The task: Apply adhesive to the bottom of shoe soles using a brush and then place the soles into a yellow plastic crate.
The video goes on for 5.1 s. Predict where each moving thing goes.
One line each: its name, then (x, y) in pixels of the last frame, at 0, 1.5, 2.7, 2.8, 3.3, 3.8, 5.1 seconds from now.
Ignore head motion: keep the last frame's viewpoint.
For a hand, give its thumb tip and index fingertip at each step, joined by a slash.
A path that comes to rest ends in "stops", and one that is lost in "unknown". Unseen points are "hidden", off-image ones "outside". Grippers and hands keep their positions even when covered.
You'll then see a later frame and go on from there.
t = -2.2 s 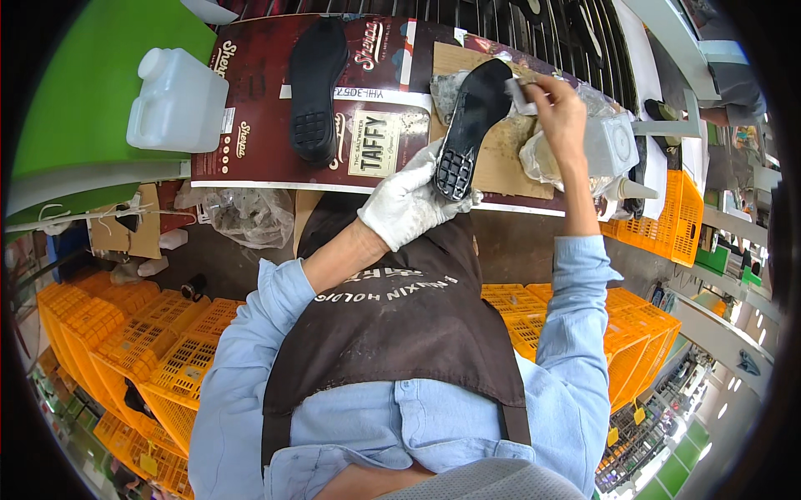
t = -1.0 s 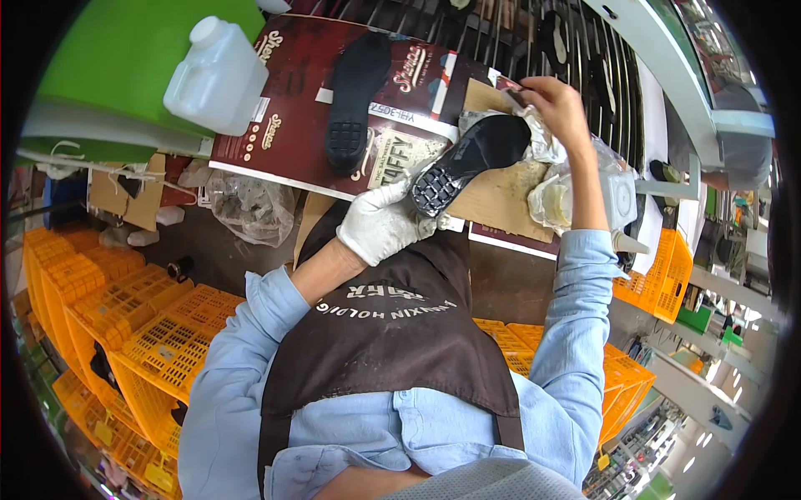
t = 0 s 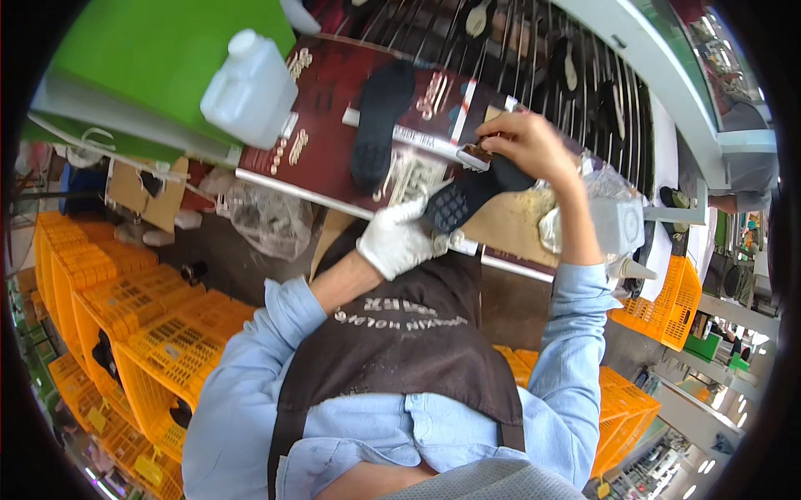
small adhesive brush: (476, 154) (581, 223) (584, 234) (581, 231) (576, 229) (584, 224) (577, 218)
black shoe sole: (379, 122) (379, 122) (459, 147) (498, 175) (491, 190) (496, 178) (491, 178)
left hand: (414, 196)/(450, 191) (392, 168)/(360, 124) (444, 215)/(439, 160) (475, 243)/(475, 190) (460, 224)/(464, 208) (468, 201)/(477, 201) (462, 195)/(476, 207)
right hand: (494, 136)/(491, 122) (589, 222)/(595, 212) (586, 242)/(595, 234) (584, 240)/(592, 232) (578, 237)/(585, 231) (582, 232)/(592, 227) (576, 228)/(584, 221)

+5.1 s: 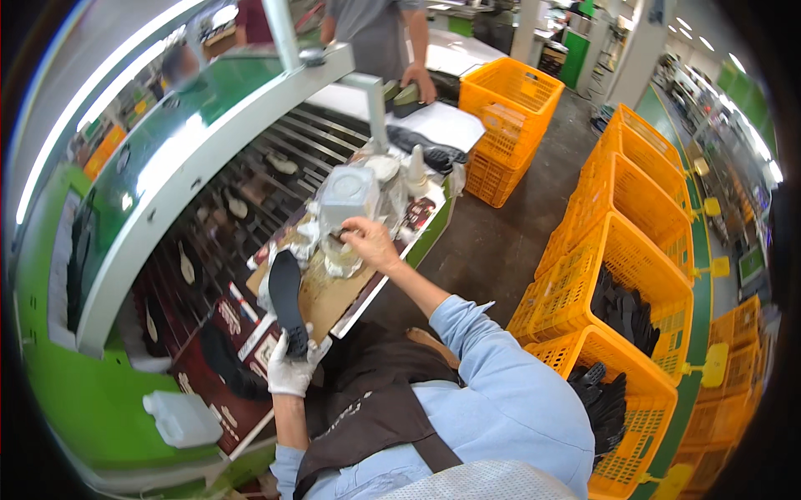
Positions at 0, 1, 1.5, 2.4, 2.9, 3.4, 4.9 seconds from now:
small adhesive brush: (338, 235) (302, 294) (299, 260) (281, 257) (278, 297) (280, 330) (267, 322)
black shoe sole: (288, 301) (286, 305) (280, 311) (272, 324) (273, 333) (274, 337) (269, 322)
left hand: (280, 333)/(296, 325) (309, 339)/(315, 321) (305, 347)/(310, 330) (293, 362)/(297, 342) (286, 364)/(291, 344) (284, 363)/(287, 343) (256, 358)/(271, 333)
right hand: (345, 237)/(344, 227) (305, 276)/(301, 268) (302, 251)/(300, 245) (278, 242)/(275, 238) (270, 278)/(265, 279) (264, 313)/(259, 314) (283, 317)/(267, 318)

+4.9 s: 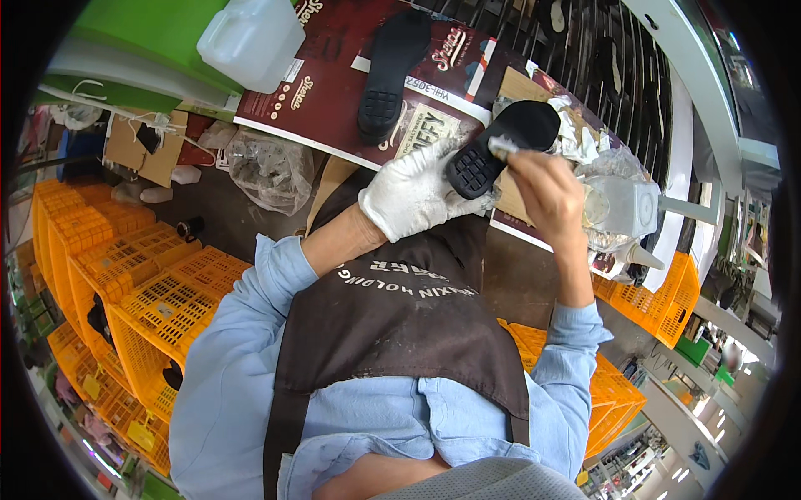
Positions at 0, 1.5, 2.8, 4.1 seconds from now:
small adhesive brush: (504, 149) (477, 201) (485, 178) (555, 111)
black shoe sole: (501, 147) (514, 150) (520, 152) (497, 146)
left hand: (439, 138)/(481, 147) (439, 132)/(505, 165) (443, 134)/(507, 161) (432, 154)/(462, 147)
right hand: (518, 171)/(517, 155) (492, 215)/(495, 204) (511, 184)/(517, 166) (576, 110)/(587, 94)

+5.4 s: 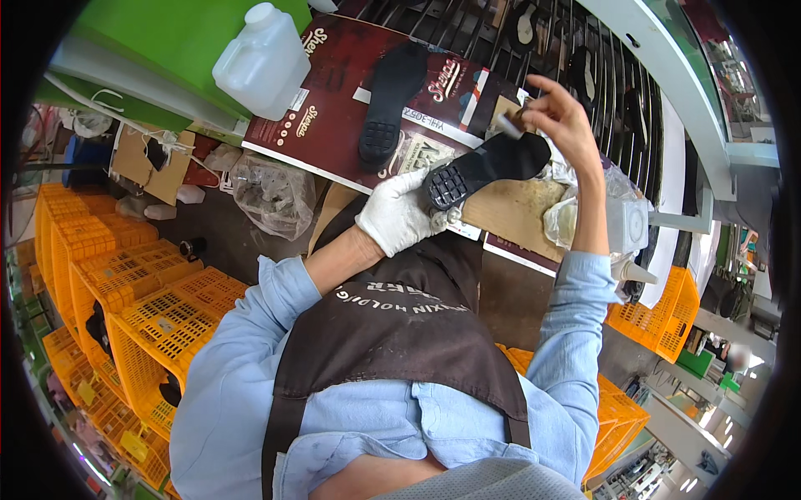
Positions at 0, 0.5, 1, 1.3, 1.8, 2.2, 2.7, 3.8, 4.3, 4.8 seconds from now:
small adhesive brush: (512, 124) (519, 115) (538, 145) (550, 136) (535, 136) (549, 124) (507, 154) (533, 184) (535, 191) (556, 222)
left hand: (416, 165)/(449, 167) (418, 169)/(449, 167) (419, 174)/(453, 166) (430, 188)/(460, 164) (429, 184)/(454, 159) (426, 183)/(455, 161) (445, 176)/(472, 153) outside (392, 166)/(366, 122) (388, 143)/(370, 109)
right hand: (520, 120)/(518, 83) (523, 119)/(527, 84) (555, 140)/(567, 117) (564, 134)/(578, 114) (550, 129)/(562, 106) (558, 122)/(574, 99) (512, 177)/(528, 140) (551, 191)/(558, 178) (552, 198)/(557, 188) (561, 232)/(571, 217)

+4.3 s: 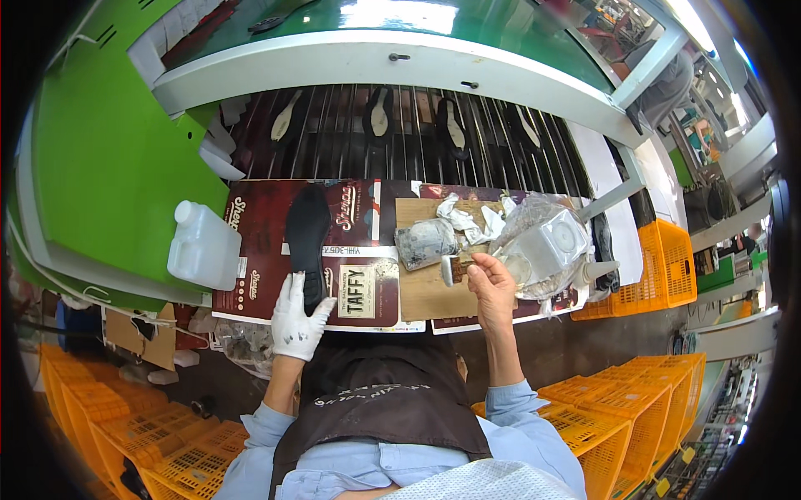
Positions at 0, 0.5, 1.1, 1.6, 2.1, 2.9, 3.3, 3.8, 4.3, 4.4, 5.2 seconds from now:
small adhesive brush: (454, 269) (489, 282) (517, 269) (520, 264) (521, 266) (418, 275) (446, 246) (482, 220) (455, 209) (472, 202) (424, 210)
black shoe sole: (307, 244) (305, 242) (300, 242) (303, 244) (382, 250) (423, 275) (422, 275) (421, 276) (412, 277) stops
left hand: (331, 301)/(298, 273) (318, 285)/(294, 263) (280, 275)/(281, 262) (284, 277)/(293, 265) (369, 306)/(368, 273) (414, 330)/(417, 299) (409, 330)/(411, 298) (404, 330)/(409, 299) (391, 331)/(398, 299) (389, 331)/(397, 300) (386, 327)/(393, 292)
right hand: (471, 267)/(472, 255) (496, 288)/(500, 271) (517, 272)/(523, 262) (521, 269)/(528, 258) (525, 272)/(531, 262) (430, 285)/(430, 270) (460, 242)/(464, 233) (478, 221)/(482, 212) (469, 204)/(471, 195) (468, 203)/(470, 194) (424, 212)/(421, 204)

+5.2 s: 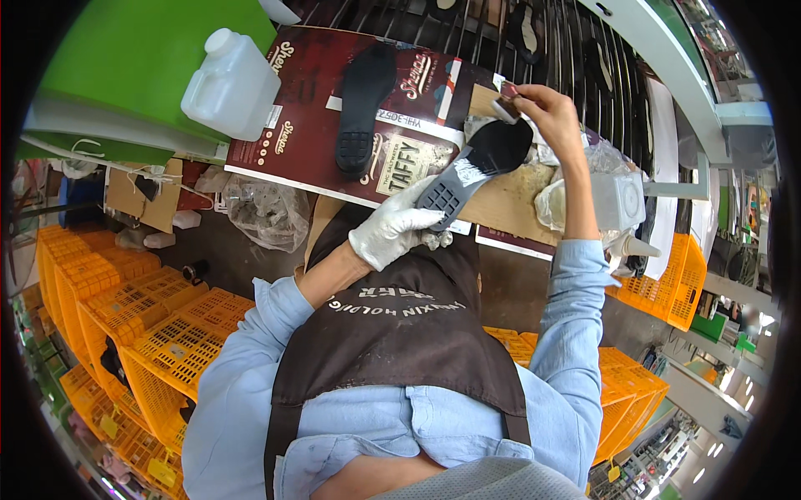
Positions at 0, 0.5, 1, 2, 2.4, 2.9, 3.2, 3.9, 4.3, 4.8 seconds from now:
small adhesive brush: (507, 104) (463, 137) (436, 162) (464, 195) (452, 226) (464, 205) (477, 180) (465, 204) (503, 156) (549, 133)
black shoe sole: (473, 171) (462, 176) (459, 176) (471, 162) (473, 163) (483, 164) stops
left hand: (440, 217)/(451, 180) (443, 217)/(452, 179) (444, 215)/(450, 179) (423, 173)/(455, 170) (407, 158)/(466, 171) (414, 158)/(474, 172) (415, 162)/(475, 179) (415, 160)/(478, 180) (449, 187)/(477, 184) (444, 191)/(467, 174)
right hand: (508, 106)/(504, 97) (477, 123)/(472, 111) (455, 141)/(448, 127) (491, 199)/(490, 183) (475, 238)/(472, 222) (474, 230)/(478, 214) (480, 207)/(483, 192) (473, 227)/(480, 210) (519, 154)/(525, 146) (552, 131)/(557, 124)

